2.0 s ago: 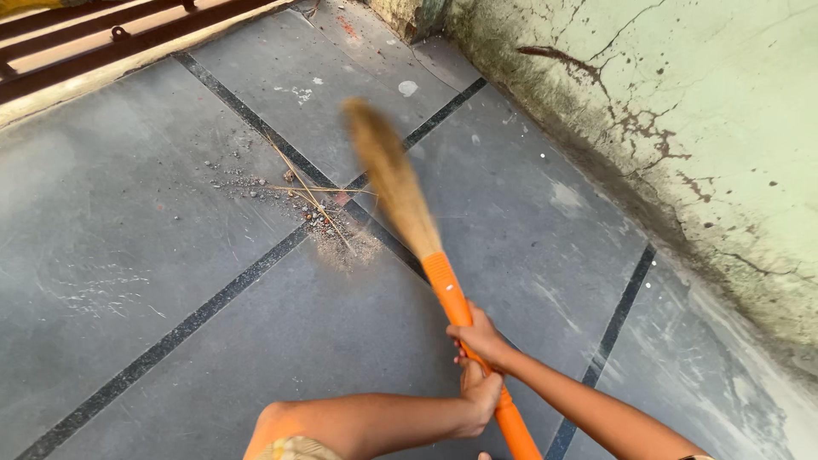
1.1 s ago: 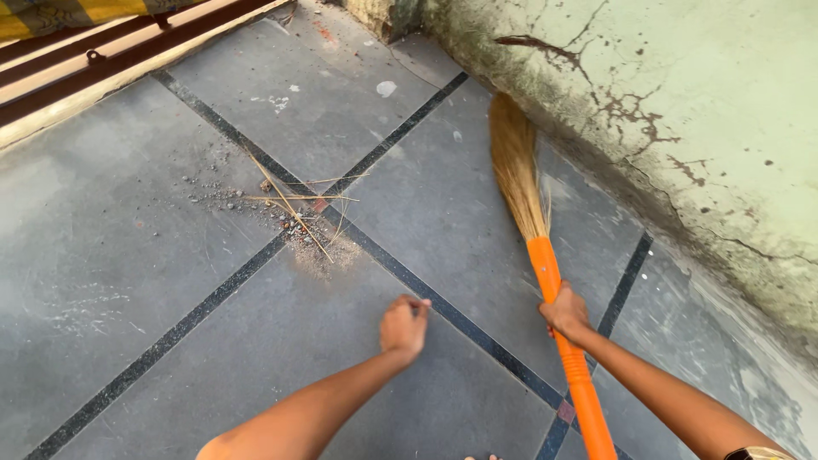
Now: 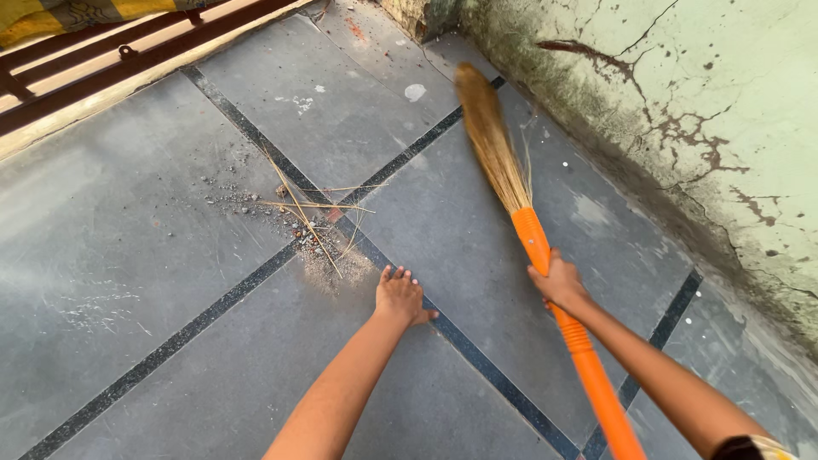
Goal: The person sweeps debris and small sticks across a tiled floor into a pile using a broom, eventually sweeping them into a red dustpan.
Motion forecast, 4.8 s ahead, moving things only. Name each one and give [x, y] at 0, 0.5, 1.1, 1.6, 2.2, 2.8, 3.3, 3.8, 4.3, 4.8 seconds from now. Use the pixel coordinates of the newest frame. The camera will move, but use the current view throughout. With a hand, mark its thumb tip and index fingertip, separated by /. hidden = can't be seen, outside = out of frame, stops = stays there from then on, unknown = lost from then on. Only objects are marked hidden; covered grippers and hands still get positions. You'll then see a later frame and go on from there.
grass broom with orange handle: [524, 215] [543, 148] [514, 173] [480, 165] [486, 177] [487, 161] [491, 176] [464, 210] [452, 199] [447, 162]
left hand: [430, 312]/[414, 280] [414, 317]/[411, 276] [413, 316]/[409, 279] [405, 312]/[406, 282] [415, 304]/[408, 276] [415, 306]/[406, 278] [414, 306]/[407, 275] [405, 289]/[400, 268] [398, 246]/[395, 209] [406, 251]/[381, 216]
right hand: [529, 268]/[548, 255] [545, 199]/[560, 174] [527, 222]/[543, 182] [491, 215]/[506, 178] [495, 224]/[511, 190] [483, 202]/[506, 176] [497, 223]/[516, 193] [483, 252]/[488, 210] [457, 243]/[475, 216] [448, 202]/[468, 177]

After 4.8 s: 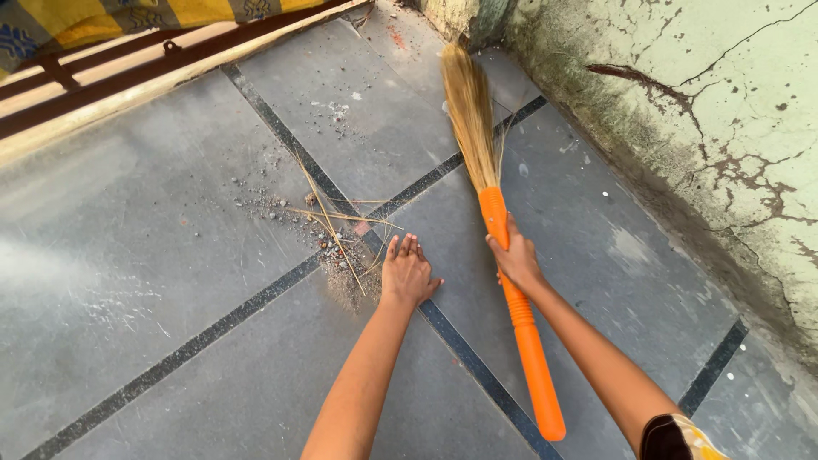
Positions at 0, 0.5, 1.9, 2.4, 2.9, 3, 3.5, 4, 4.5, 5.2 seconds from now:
grass broom with orange handle: [489, 194] [474, 238] [461, 145] [434, 149] [401, 129] [385, 137] [413, 205] [446, 130] [386, 162] [352, 162]
left hand: [440, 283]/[416, 243] [396, 277]/[377, 245] [341, 269]/[337, 254] [347, 278]/[335, 250] [261, 306]/[248, 283] [265, 312]/[253, 288] [284, 325]/[276, 296] [268, 331]/[259, 301] [251, 337]/[238, 311] [185, 372]/[169, 342]
right hand: [488, 237]/[510, 210] [499, 286]/[504, 243] [479, 227]/[487, 227] [480, 238]/[497, 212] [436, 214]/[442, 179] [431, 217]/[431, 181] [508, 279]/[510, 235] [470, 223]/[483, 189] [480, 256]/[470, 206] [440, 232]/[423, 193]

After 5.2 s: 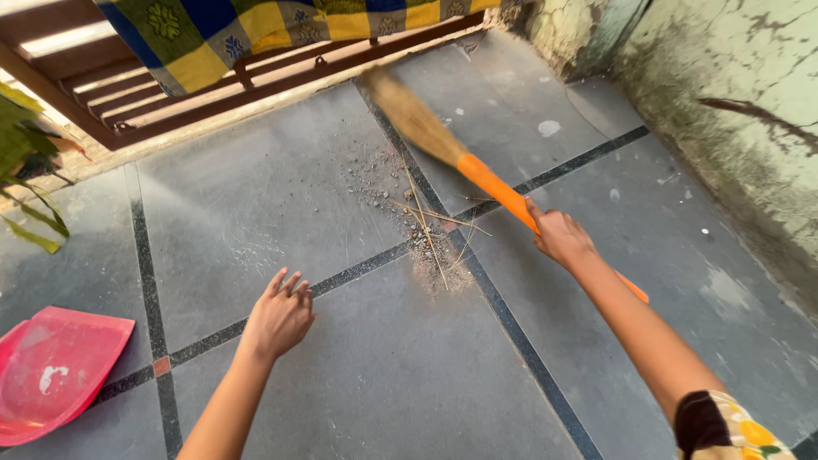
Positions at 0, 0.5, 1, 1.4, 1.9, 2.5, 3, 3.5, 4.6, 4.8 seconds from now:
grass broom with orange handle: [468, 164] [587, 222] [562, 236] [512, 256] [465, 258] [308, 337] [325, 257] [310, 304] [321, 215] [351, 244]
left hand: [314, 314]/[305, 289] [366, 313]/[368, 290] [389, 336]/[390, 311] [462, 358]/[451, 317] [536, 335]/[516, 324] [384, 354]/[377, 359] [349, 316]/[323, 311] [284, 380]/[269, 363] [320, 258]/[293, 265] [343, 290]/[315, 290]
right hand: [540, 237]/[529, 198] [739, 320]/[732, 277] [613, 346]/[618, 331] [578, 366]/[576, 348] [532, 395]/[533, 365] [403, 413]/[406, 382] [404, 412]/[420, 420] [444, 374]/[453, 391] [489, 351]/[493, 371] [478, 326]/[479, 346]

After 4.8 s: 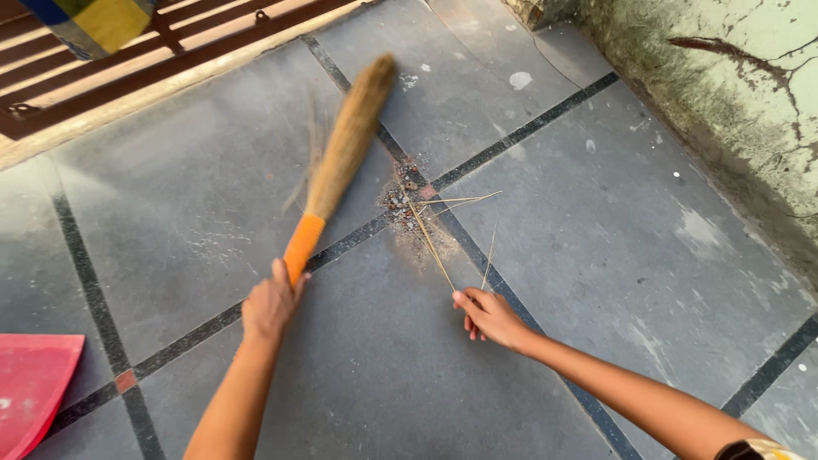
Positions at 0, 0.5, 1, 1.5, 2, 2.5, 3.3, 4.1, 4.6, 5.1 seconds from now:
grass broom with orange handle: [312, 222] [326, 310] [280, 297] [344, 266] [348, 287] [378, 309] [364, 284] [372, 280] [293, 242] [244, 228]
long thin straw stick: [433, 250] [456, 323] [431, 357] [431, 357] [431, 357] [450, 362] hidden [460, 199] [476, 194] [466, 213]
left hand: [309, 273]/[278, 276] [300, 372]/[281, 364] [279, 358]/[255, 364] [331, 333]/[310, 334] [354, 343]/[332, 350] [359, 380]/[343, 371] [351, 359]/[343, 345] [359, 357]/[350, 340] [306, 325]/[300, 312] [272, 314]/[271, 313]
right hand: [456, 293]/[458, 312] [460, 312]/[462, 329] [490, 287]/[489, 304] [473, 296]/[474, 309] [465, 296]/[467, 308] [462, 320]/[468, 326] [483, 253]/[452, 228] [445, 210]/[437, 210] [481, 201]/[478, 208] [488, 211]/[489, 182]

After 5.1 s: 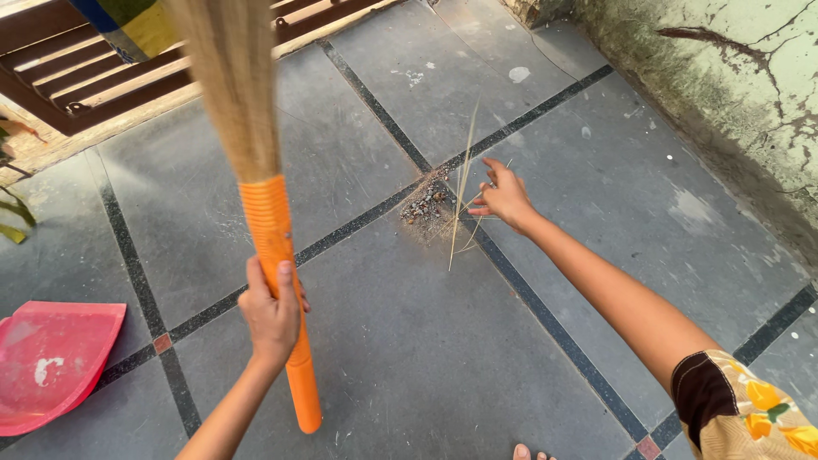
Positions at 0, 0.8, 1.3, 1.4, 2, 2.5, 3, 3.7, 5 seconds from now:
grass broom with orange handle: [262, 187] [478, 329] [384, 299] [376, 296] [425, 336] [346, 324] [429, 276] [534, 152] [547, 306]
pile of grit and small stones: [427, 206] [427, 206] [427, 206] [427, 206] [427, 206] [405, 197] [402, 197] [402, 197] [423, 177]
long thin straw stick: [463, 187] [353, 162] stops
left hand: [286, 260]/[285, 263] [437, 366]/[419, 349] [362, 355]/[344, 350] [356, 354]/[339, 346] [384, 380]/[368, 366] [317, 383]/[300, 375] [406, 333]/[391, 325] [438, 283]/[422, 259] [392, 367]/[383, 354]
right hand: [484, 186]/[485, 160] [453, 385]/[460, 384] [468, 385]/[474, 386] [468, 385]/[475, 385] [474, 385]/[479, 384] [483, 385]/[488, 386] [427, 295]/[426, 296] [519, 184]/[530, 164] [532, 318]/[553, 301]

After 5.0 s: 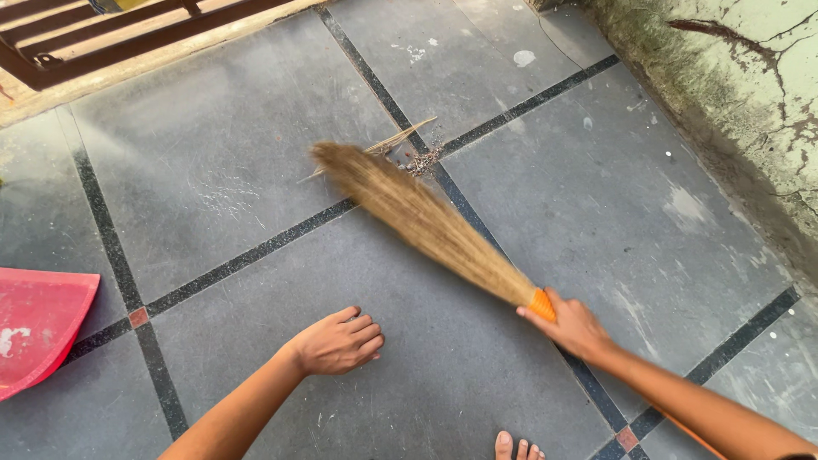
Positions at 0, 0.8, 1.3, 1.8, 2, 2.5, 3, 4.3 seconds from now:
grass broom with orange handle: [537, 300] [558, 284] [624, 275] [607, 272] [583, 284] [666, 248] [550, 245] [584, 278]
pile of grit and small stones: [419, 162] [414, 159] [402, 162] [402, 162] [402, 162] [402, 162] [402, 162] [369, 202]
long thin straw stick: [381, 144] [381, 144] [381, 144] [381, 144] [381, 144] [381, 144] [381, 144] [278, 138]
left hand: [378, 356]/[370, 343] [379, 368]/[369, 354] [367, 359]/[359, 344] [363, 356]/[354, 341] [367, 355]/[359, 341] [376, 334]/[365, 322] [357, 269]/[344, 241] [344, 271]/[334, 243]
right hand: [521, 312]/[542, 295] [543, 295]/[568, 281] [605, 283]/[635, 275] [590, 274]/[619, 287] [568, 290]/[599, 287] [645, 243]/[673, 271] [534, 252]/[564, 247] [569, 291]/[594, 273]

